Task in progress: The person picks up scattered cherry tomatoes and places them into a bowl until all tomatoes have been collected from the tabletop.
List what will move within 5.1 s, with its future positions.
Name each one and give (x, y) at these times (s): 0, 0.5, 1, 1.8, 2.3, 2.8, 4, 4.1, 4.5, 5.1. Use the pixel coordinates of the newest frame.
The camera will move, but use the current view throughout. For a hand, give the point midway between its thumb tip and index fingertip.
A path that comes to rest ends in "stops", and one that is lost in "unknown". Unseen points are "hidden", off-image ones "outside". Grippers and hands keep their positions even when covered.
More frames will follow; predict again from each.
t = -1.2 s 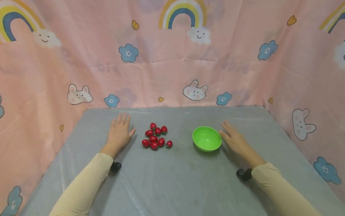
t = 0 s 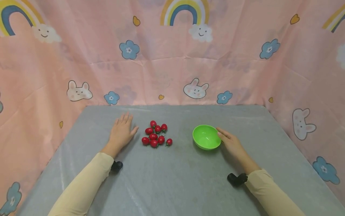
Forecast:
left hand: (140, 121) (143, 124) (146, 126) (146, 129) (147, 131) (149, 134) (151, 137) stops

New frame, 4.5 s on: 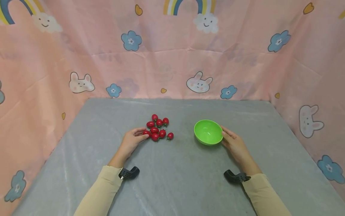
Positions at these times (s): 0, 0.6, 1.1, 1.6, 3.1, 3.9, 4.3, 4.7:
red cherry tomato: (147, 134) (147, 133) (144, 130) (149, 124) (178, 121) (190, 121) (195, 120) (200, 121)
left hand: (153, 131) (153, 131) (151, 129) (154, 123) (182, 118) (195, 118) (199, 118) (205, 120)

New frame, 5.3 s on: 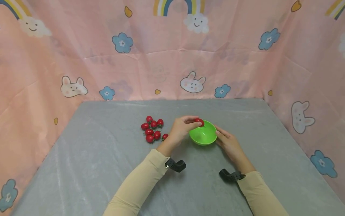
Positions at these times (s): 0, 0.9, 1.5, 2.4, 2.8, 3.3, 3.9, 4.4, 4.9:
red cherry tomato: (200, 122) (206, 127) (206, 130) (206, 132) (206, 134) (206, 134) (206, 135) (206, 140) (204, 139)
left hand: (205, 120) (213, 126) (213, 129) (213, 132) (214, 133) (214, 134) (213, 135) (213, 135) (214, 131)

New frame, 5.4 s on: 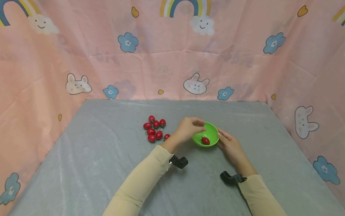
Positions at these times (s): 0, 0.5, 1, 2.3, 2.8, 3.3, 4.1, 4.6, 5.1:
left hand: (210, 126) (202, 124) (195, 122) (177, 125) (175, 128) (175, 130) (176, 132) (176, 134) (177, 136)

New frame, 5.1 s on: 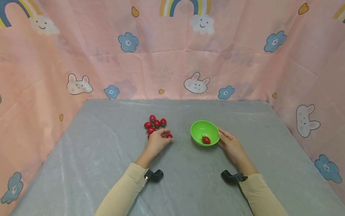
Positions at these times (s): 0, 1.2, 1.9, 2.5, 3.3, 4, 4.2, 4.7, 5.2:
red cherry tomato: (169, 137) (169, 136) (172, 130) (175, 126) (181, 123) (186, 122) (188, 122) (191, 121) (195, 121)
left hand: (177, 135) (176, 135) (178, 129) (181, 125) (188, 122) (193, 121) (194, 121) (198, 120) (201, 120)

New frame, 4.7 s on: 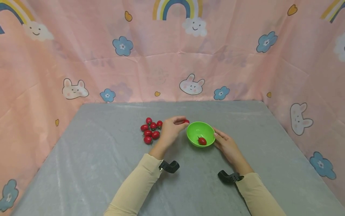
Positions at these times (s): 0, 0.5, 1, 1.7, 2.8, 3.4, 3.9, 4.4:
red cherry tomato: (186, 122) (190, 122) (195, 123) (198, 129) (198, 133) (198, 134) (198, 135) hidden
left hand: (193, 121) (197, 121) (201, 122) (205, 128) (206, 133) stops

